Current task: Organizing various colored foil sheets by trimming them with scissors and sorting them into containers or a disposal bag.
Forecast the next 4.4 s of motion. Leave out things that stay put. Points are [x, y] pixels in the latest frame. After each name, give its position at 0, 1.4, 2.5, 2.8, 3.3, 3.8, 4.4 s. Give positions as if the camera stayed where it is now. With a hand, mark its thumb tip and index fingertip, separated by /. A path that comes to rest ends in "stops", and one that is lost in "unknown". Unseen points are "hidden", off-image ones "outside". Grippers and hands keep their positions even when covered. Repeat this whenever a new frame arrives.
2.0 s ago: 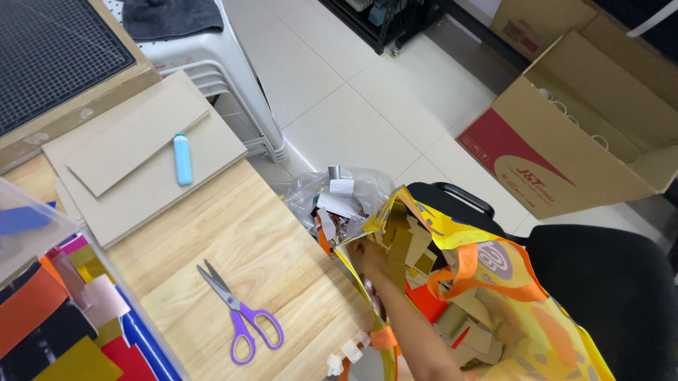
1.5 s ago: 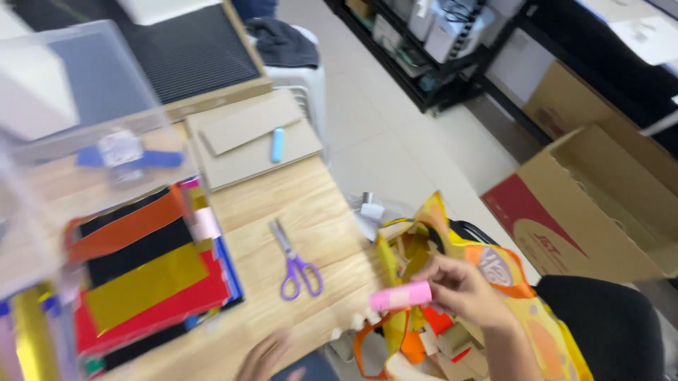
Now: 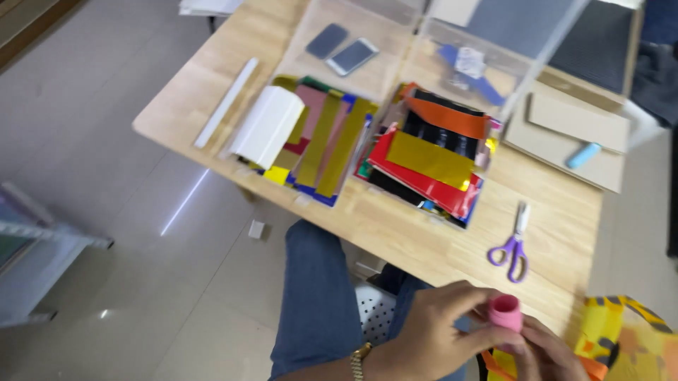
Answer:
rolled pink foil sheet: [505, 317] [488, 313] [498, 304] [500, 307] [490, 308] [498, 296] [471, 295]
left hand: [518, 335]/[506, 301] [507, 329]/[493, 302] [515, 328]/[498, 293] [520, 344]/[510, 291] [503, 317]/[506, 289] [506, 336]/[503, 280] [509, 331]/[502, 285]
right hand: [510, 342]/[517, 322] [505, 327]/[503, 320] [518, 321]/[515, 323] [510, 326]/[506, 330] [525, 325]/[519, 315] [515, 321]/[516, 319] [559, 343]/[553, 337]

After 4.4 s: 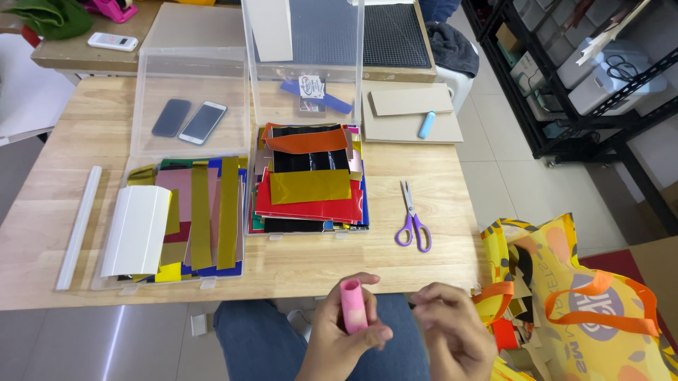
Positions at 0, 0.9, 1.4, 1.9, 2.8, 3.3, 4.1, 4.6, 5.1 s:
rolled pink foil sheet: [354, 308] [378, 306] [384, 306] [379, 311] [387, 322] [391, 336] [391, 338] [384, 327] [387, 321]
left hand: [390, 324]/[378, 282] [388, 324]/[381, 283] [394, 323]/[382, 284] [394, 328]/[379, 288] [387, 336]/[391, 286] [391, 350]/[391, 305] [407, 365]/[394, 311] [391, 344]/[383, 300] [403, 338]/[390, 306]
right hand: [423, 313]/[415, 312] [390, 315]/[390, 305] [402, 299]/[396, 295] [396, 316]/[393, 314] [415, 329]/[411, 302] [437, 312]/[431, 315] [413, 344]/[409, 343] [402, 337]/[401, 316] [401, 320]/[398, 319]

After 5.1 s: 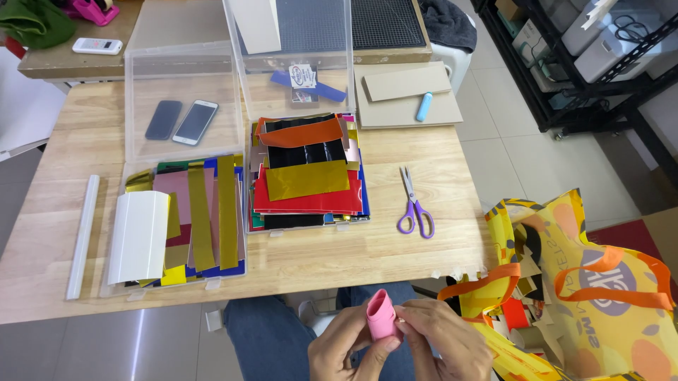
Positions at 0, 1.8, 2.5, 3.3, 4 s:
rolled pink foil sheet: [381, 316] outside [299, 350] [292, 354] [302, 367]
left hand: [399, 333]/[385, 300] outside/[257, 366] [308, 361]/[298, 323] [290, 362]/[302, 332] [337, 379]/[308, 344]

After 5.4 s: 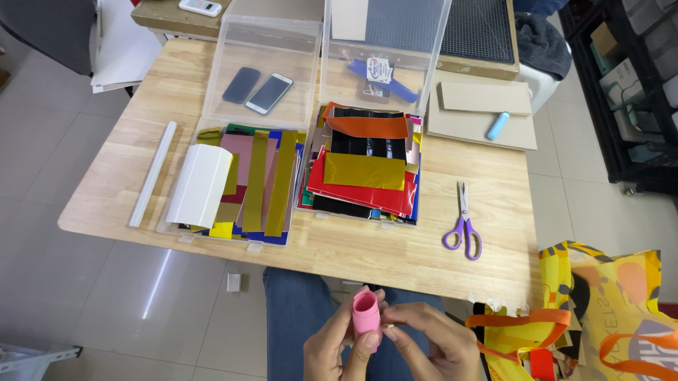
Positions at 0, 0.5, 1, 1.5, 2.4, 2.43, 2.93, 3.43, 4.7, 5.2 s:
rolled pink foil sheet: [367, 319] [387, 323] [389, 323] [390, 337] [403, 342] [404, 341] [362, 315] [376, 307] hidden hidden
left hand: [376, 330]/[367, 289] [396, 335]/[392, 299] [392, 324]/[405, 299] [361, 303]/[389, 282] [409, 343]/[407, 313] [408, 345]/[406, 315] [351, 293]/[388, 274] [368, 270]/[405, 285] unknown
right hand: [384, 328]/[383, 312] [395, 327]/[394, 321] [417, 313]/[414, 320] [418, 309]/[417, 313] [458, 294]/[457, 295] [458, 294]/[458, 296] [535, 327]/[528, 318] [565, 363]/[573, 377] [549, 263]/[562, 260] [572, 207]/[574, 209]

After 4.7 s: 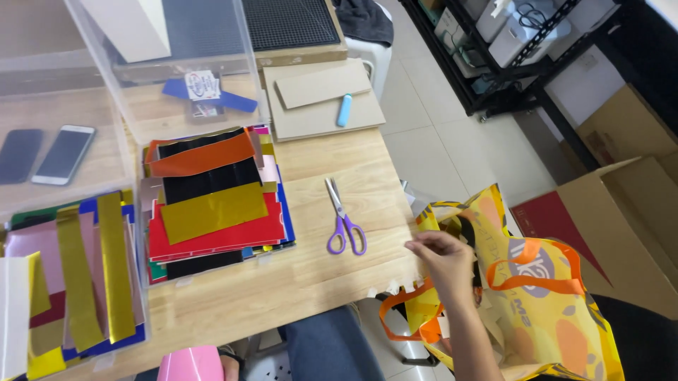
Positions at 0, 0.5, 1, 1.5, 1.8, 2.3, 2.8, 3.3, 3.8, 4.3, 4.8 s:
rolled pink foil sheet: hidden hidden hidden [272, 367] outside outside outside [281, 370] [265, 366] [261, 376] outside
curled pink foil strip: hidden hidden hidden [347, 343] [329, 321] outside outside outside [318, 379] outside outside
right hand: [405, 244]/[414, 236] [423, 165]/[426, 166] [431, 170]/[427, 168] [315, 342]/[322, 330] [294, 319]/[275, 357] outside outside [285, 368]/[281, 370] [284, 366]/[286, 352] [283, 370]/[282, 356] outside/[290, 371]

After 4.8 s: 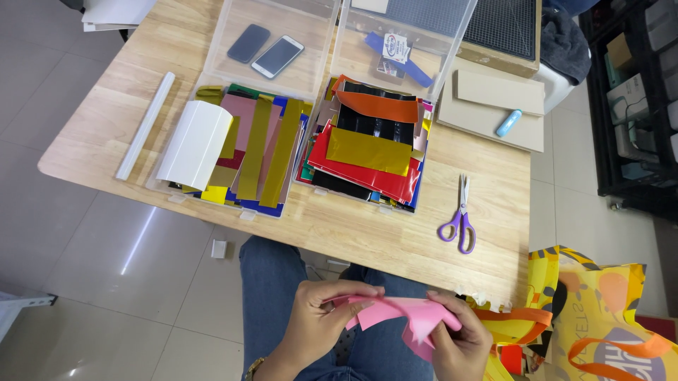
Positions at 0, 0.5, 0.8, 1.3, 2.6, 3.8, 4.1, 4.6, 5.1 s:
rolled pink foil sheet: [387, 310] [384, 323] [383, 305] [471, 275] hidden [574, 229] stops
curled pink foil strip: [426, 333] [437, 328] [428, 349] hidden hidden [542, 236] stops
yellow tote bag with orange handles: [581, 320] [581, 320] [581, 320] [581, 320] [581, 320] [581, 320] [581, 320] outside outside
left hand: [371, 300]/[378, 290] [364, 311]/[373, 316] [368, 289]/[380, 271] [452, 275]/[442, 244] [527, 197]/[526, 193] [530, 204]/[531, 193] stops
right hand: [428, 312]/[431, 295] [424, 313]/[427, 293] [446, 323]/[445, 308] [464, 275]/[464, 262] [517, 217]/[520, 215] [530, 285]/[530, 283] [516, 298]/[527, 305] outside [493, 290]/[503, 302]

